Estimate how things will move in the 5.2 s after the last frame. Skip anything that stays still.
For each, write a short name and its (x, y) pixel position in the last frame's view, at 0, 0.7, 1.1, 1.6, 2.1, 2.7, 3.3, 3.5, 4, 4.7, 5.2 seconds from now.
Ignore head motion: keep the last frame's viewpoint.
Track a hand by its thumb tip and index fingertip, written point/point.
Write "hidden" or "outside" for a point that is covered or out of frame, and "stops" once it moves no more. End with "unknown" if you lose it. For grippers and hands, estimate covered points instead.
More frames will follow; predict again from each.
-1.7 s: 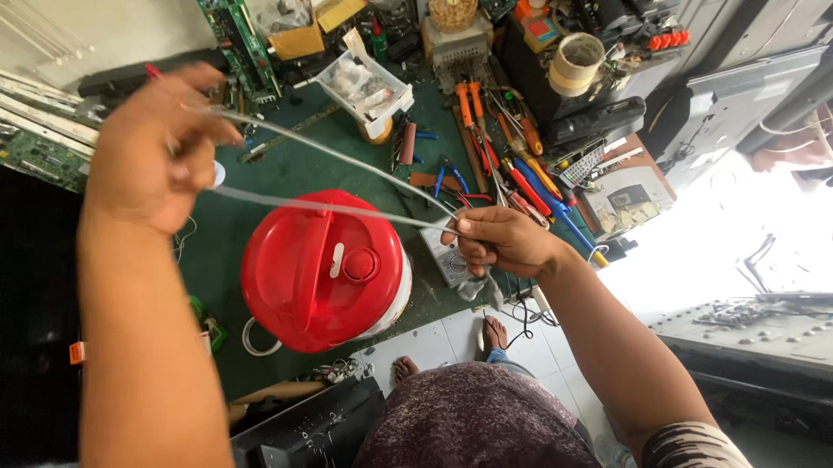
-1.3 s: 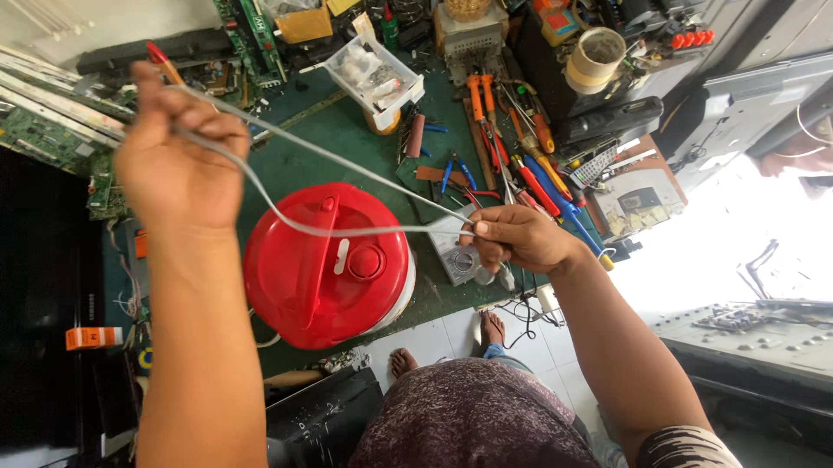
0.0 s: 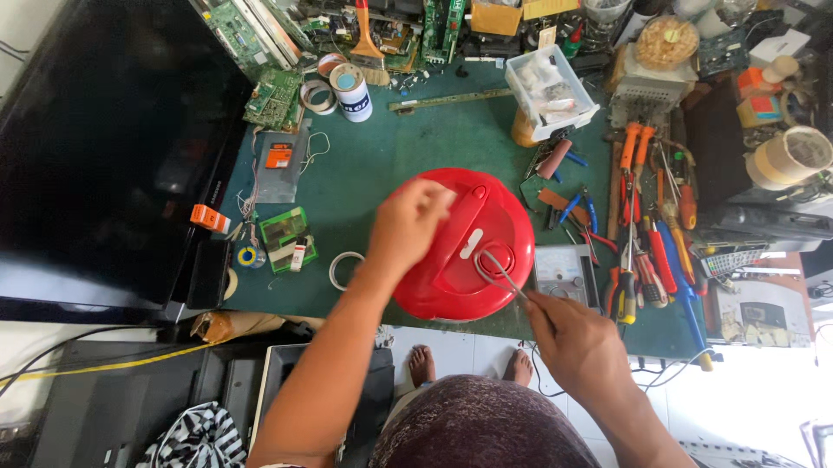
grey power cord: (505, 276) (471, 249) (470, 257) (465, 259) (500, 235) (485, 232) (454, 277) (450, 286) (474, 295) (485, 267) (485, 261)
left hand: (449, 200)/(449, 203) (439, 230)/(438, 223) (429, 200)/(424, 204) (357, 150)/(359, 159) (499, 238)/(521, 223) (479, 257)/(453, 216) (433, 294)/(444, 293) (442, 303)/(468, 285) (454, 312)/(488, 276) (446, 317)/(437, 325) (446, 248)/(446, 224)
right hand: (532, 315)/(529, 302) (479, 272)/(490, 272) (494, 324)/(508, 313) (570, 366)/(558, 370) (483, 285)/(507, 231) (493, 207)/(478, 229) (451, 297)/(437, 305) (464, 315)/(443, 314) (498, 337)/(482, 342) (546, 267)/(524, 282) (543, 246)/(523, 221)

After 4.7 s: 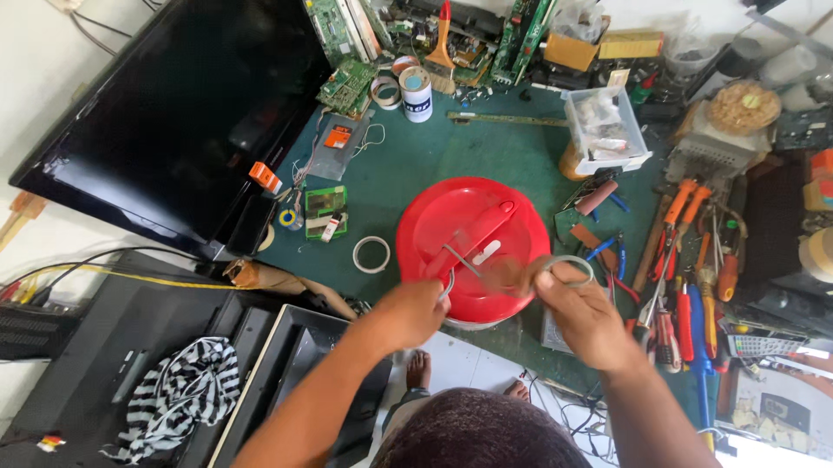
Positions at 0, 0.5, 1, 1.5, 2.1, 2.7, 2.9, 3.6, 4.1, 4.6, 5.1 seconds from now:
grey power cord: (488, 273) (493, 270) (492, 250) (474, 238) (465, 240) (444, 234) (443, 231) (429, 227) (439, 232) stops
left hand: (443, 313)/(434, 319) (458, 249)/(465, 229) (467, 237)/(473, 227) (462, 245)/(463, 227) (435, 239)/(456, 224) (433, 242)/(434, 221) (427, 231)/(429, 216) (423, 207)/(433, 192) (440, 221)/(435, 191) (439, 224)/(433, 198) (418, 230)/(425, 211)
right hand: (539, 281)/(518, 291) (550, 269)/(538, 243) (524, 257)/(523, 258) (499, 244)/(496, 238) (485, 247)/(509, 232) (446, 230)/(441, 218) (449, 218)/(444, 213) (429, 218)/(425, 206) (439, 228)/(429, 214) (439, 230)/(446, 223) (435, 230)/(443, 230)

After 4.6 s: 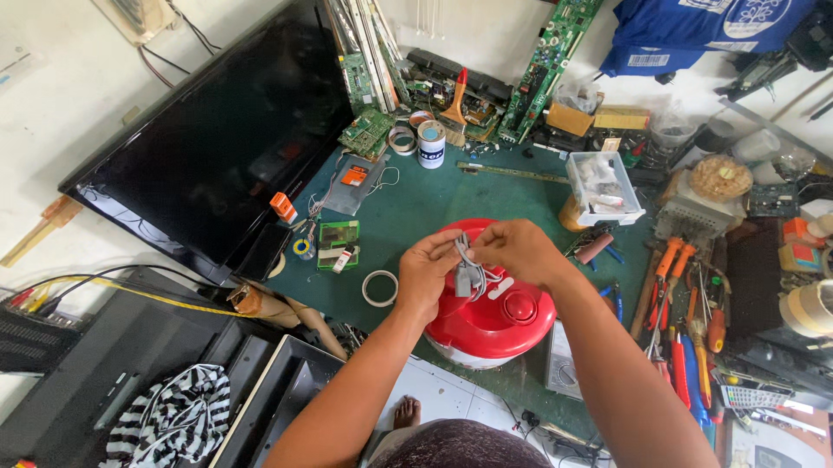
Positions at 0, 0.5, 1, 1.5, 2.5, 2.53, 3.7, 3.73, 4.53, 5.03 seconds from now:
red and white rice cooker: (487, 294) (487, 294) (487, 294) (487, 294) (487, 294) (487, 294) (476, 272) (472, 270) (468, 261) (495, 233)
grey power cord: (471, 269) (469, 273) (472, 271) (483, 261) (506, 259) (505, 260) (493, 190) stops
black and white striped bag: (169, 416) (169, 416) (169, 416) (169, 416) (169, 416) (169, 416) (169, 416) (169, 416) (169, 416) (253, 328)
left hand: (466, 259)/(461, 235) (447, 264)/(453, 246) (449, 274)/(444, 264) (460, 285)/(457, 283) (514, 285)/(495, 246) (510, 283)/(495, 249) (501, 351)/(482, 300) (486, 338)/(484, 296) (151, 439)/(141, 426) (244, 359)/(255, 366)
right hand: (469, 264)/(473, 259) (460, 265)/(466, 266) (471, 242)/(474, 249) (466, 217)/(472, 228) (547, 238)/(545, 242) (543, 238)/(541, 243) (501, 222)/(498, 217) (499, 229)/(488, 215) (522, 310)/(490, 322) (531, 260)/(537, 231)

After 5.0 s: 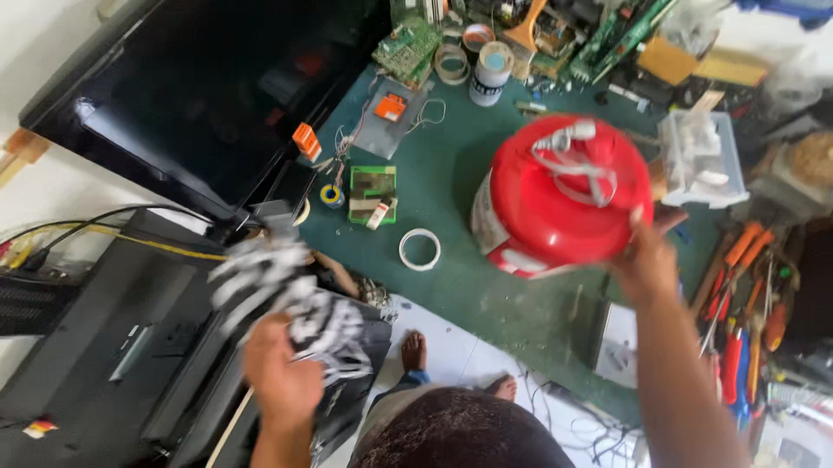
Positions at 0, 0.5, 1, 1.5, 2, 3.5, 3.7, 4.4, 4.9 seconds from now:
red and white rice cooker: (564, 198) (573, 174) stops
black and white striped bag: (289, 306) (434, 342) (403, 388) (459, 438) (526, 404) (518, 323) (483, 334) (488, 366) (475, 325)
left hand: (279, 339)/(293, 349) (335, 329)/(363, 348) outside outside (443, 318)/(451, 304) (495, 355)/(482, 260) (416, 298)/(424, 272) (408, 354)/(380, 327) (388, 299)/(385, 280)
right hand: (612, 240)/(625, 206) (476, 352)/(514, 289) (557, 309)/(556, 273) (516, 340)/(498, 324) (611, 413)/(584, 376) (539, 288)/(524, 266) (558, 313)/(541, 252) (534, 295)/(536, 298) (535, 275)/(586, 209)

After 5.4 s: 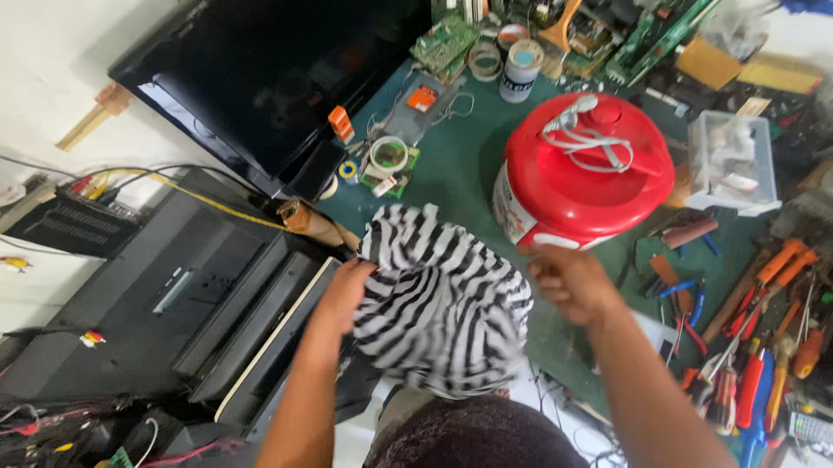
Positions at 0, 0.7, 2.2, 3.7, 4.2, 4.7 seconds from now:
red and white rice cooker: (583, 173) (583, 173) (583, 173) (583, 173) (578, 179) (599, 213)
black and white striped bag: (440, 302) (448, 295) (451, 288) (464, 265) (471, 271) (451, 295)
left hand: (376, 265)/(384, 268) (343, 269)/(363, 269) (390, 229)/(398, 242) (443, 203)/(433, 192) (464, 230)/(439, 197) (412, 256)/(382, 241)
right hand: (534, 248)/(527, 260) (543, 261)/(528, 263) (579, 187)/(603, 142) (643, 159)/(698, 167) (617, 191)/(633, 199) (662, 246)/(658, 227)

